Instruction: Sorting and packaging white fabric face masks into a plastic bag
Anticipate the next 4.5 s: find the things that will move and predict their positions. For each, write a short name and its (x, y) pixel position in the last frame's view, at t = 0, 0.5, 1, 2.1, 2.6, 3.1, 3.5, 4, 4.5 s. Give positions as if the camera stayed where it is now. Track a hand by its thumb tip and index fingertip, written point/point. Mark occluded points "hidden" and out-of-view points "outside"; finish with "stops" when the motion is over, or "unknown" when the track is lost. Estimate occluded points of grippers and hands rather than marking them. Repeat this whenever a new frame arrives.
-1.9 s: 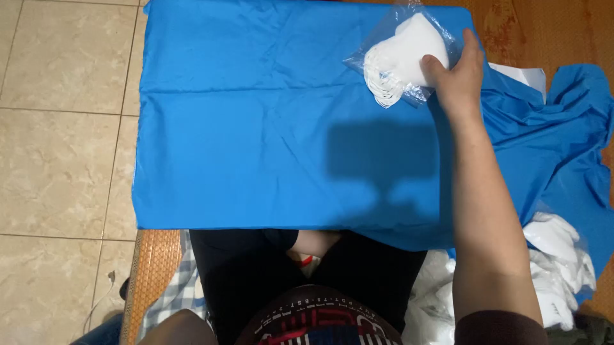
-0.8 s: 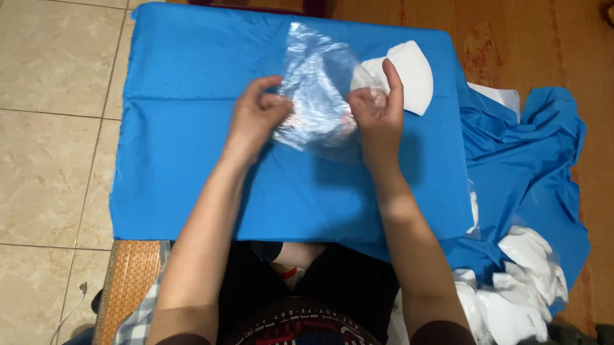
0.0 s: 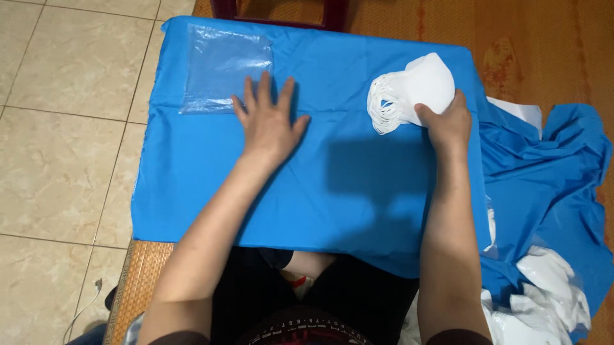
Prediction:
clear plastic bag: (227, 70) (214, 63) (213, 60) (213, 66) stops
stack of white face masks: (415, 92) (440, 93) (431, 101) stops
white fabric face mask: hidden (450, 88) (450, 91) (346, 108) (337, 117) stops
left hand: (298, 118)/(287, 81) (268, 110)/(271, 83) (273, 106)/(269, 88) (295, 114)/(300, 93) (292, 119)/(299, 107) (303, 119)/(300, 103) (300, 115)/(299, 102) stops
right hand: (418, 105)/(455, 89) (446, 103)/(473, 90) (471, 103)/(476, 94) (375, 121)/(380, 100) (359, 130)/(353, 119) (473, 105)/(503, 90) (453, 104)/(476, 95) (463, 106)/(479, 94) (474, 105)/(475, 104)

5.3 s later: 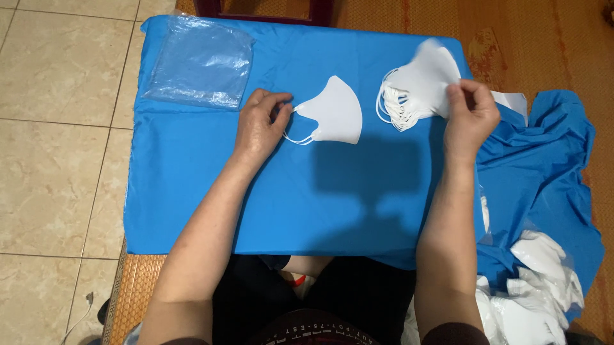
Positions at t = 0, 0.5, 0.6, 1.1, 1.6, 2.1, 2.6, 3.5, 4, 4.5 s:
white fabric face mask: (429, 80) (339, 102) (338, 105) (333, 112) (334, 113) (334, 113) (334, 113) hidden hidden hidden
white fabric face mask: hidden hidden hidden hidden (436, 83) (433, 83) (431, 75) (339, 104) (334, 112) (348, 184)
left hand: (288, 106)/(289, 95) (301, 116)/(292, 80) (293, 114)/(293, 86) (290, 116)/(294, 98) (295, 113)/(293, 98) (294, 114)/(293, 98) (293, 114)/(294, 99) (292, 111)/(293, 87) (288, 113)/(296, 98) (283, 103)/(282, 82)
right hand: (452, 86)/(454, 85) (364, 113)/(370, 86) (363, 115)/(368, 88) (356, 119)/(351, 108) (448, 93)/(463, 78) (442, 99)/(461, 91) (447, 95)/(455, 95) (365, 115)/(366, 97) (349, 119)/(349, 105) (419, 154)/(426, 138)

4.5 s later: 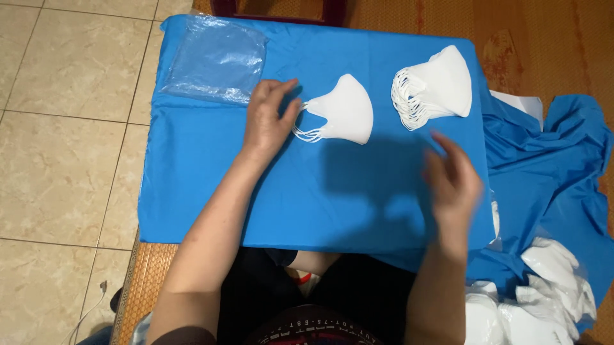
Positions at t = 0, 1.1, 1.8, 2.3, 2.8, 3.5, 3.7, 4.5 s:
small table covered in blue cloth: (316, 133) (318, 136) (321, 179) (314, 189) stops
white fabric face mask: hidden hidden hidden hidden (445, 132) (447, 126) (450, 125) (402, 133)
left hand: (295, 101)/(295, 80) (145, 199)/(156, 204) (136, 241)/(145, 262) (132, 257)/(103, 240) (325, 174)/(326, 143) (320, 140)/(320, 118) (322, 138)/(322, 117) (323, 130)/(322, 100)

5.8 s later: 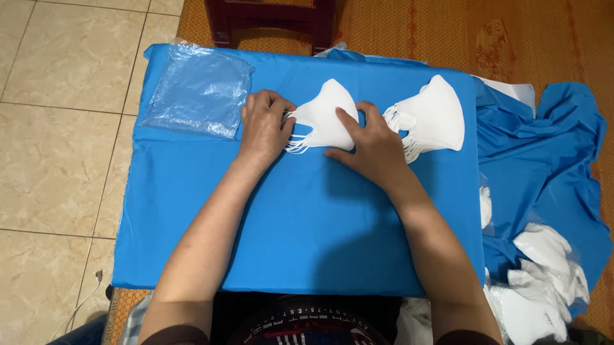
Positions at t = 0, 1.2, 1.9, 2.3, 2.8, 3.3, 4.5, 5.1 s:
white fabric face mask: (329, 116) (329, 102) (329, 102) (329, 102) (329, 102) hidden hidden hidden
white fabric face mask: (436, 115) (436, 115) (433, 114) (433, 112) (367, 104) (343, 106) (333, 106) (336, 108)
left hand: (290, 120)/(290, 112) (292, 107)/(290, 86) (282, 102)/(285, 85) (284, 103)/(285, 86) (320, 135)/(311, 85) (289, 105)/(290, 81) (290, 117)/(297, 102) (292, 110)/(294, 96)
right hand: (328, 146)/(340, 110) (453, 102)/(477, 82) (445, 113)/(457, 105) (453, 111)/(458, 110) (393, 105)/(393, 95) (368, 114)/(368, 91) (354, 113)/(354, 108) (442, 116)/(459, 93)

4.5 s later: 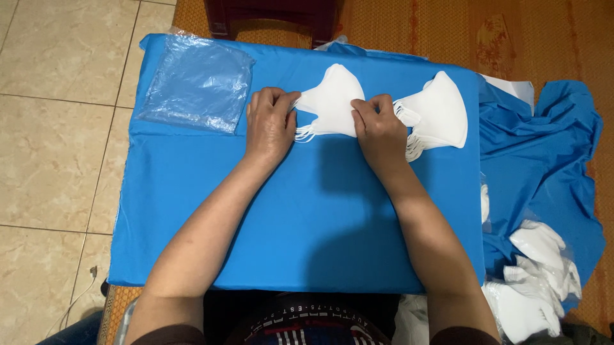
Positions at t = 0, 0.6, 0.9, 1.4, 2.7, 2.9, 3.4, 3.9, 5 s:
white fabric face mask: (438, 111) (435, 112) (435, 112) (440, 111) (340, 106) stops
left hand: (290, 113)/(297, 97) (292, 105)/(295, 91) (292, 105)/(295, 92) (292, 106)/(295, 93) (292, 104)/(293, 76) (293, 104)/(294, 78) (293, 113)/(297, 91) (299, 108)/(291, 86) (295, 106)/(289, 82)
right hand: (356, 109)/(356, 104) (444, 113)/(461, 90) (440, 115)/(454, 108) (441, 115)/(473, 101) (369, 106)/(366, 101) (367, 106)/(364, 96) (361, 110)/(360, 95) (387, 99)/(393, 81) (433, 116)/(455, 110)

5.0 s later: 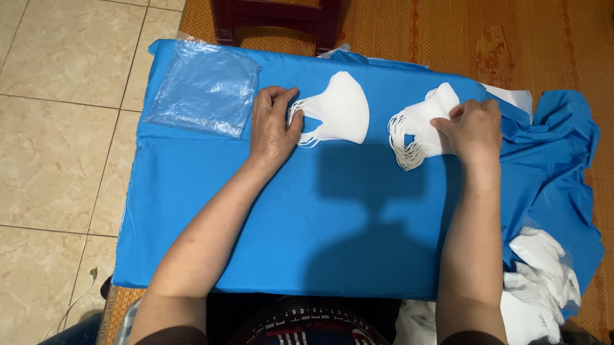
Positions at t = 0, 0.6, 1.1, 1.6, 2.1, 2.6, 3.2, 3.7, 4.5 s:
white fabric face mask: (436, 119) (440, 114) (421, 116) (356, 104) (342, 108) stops
left hand: (299, 111)/(294, 87) (298, 111)/(294, 88) (310, 114)/(304, 82) (303, 109)/(298, 74) (299, 108)/(298, 84) (296, 117)/(302, 98) (298, 111)/(296, 93) stops
right hand: (433, 123)/(454, 117) (434, 123)/(468, 114) (442, 114)/(444, 120) (381, 109)/(390, 84) (369, 111)/(365, 101) (364, 113)/(359, 106) (439, 99)/(444, 85) (442, 119)/(463, 106) (442, 120)/(456, 115)

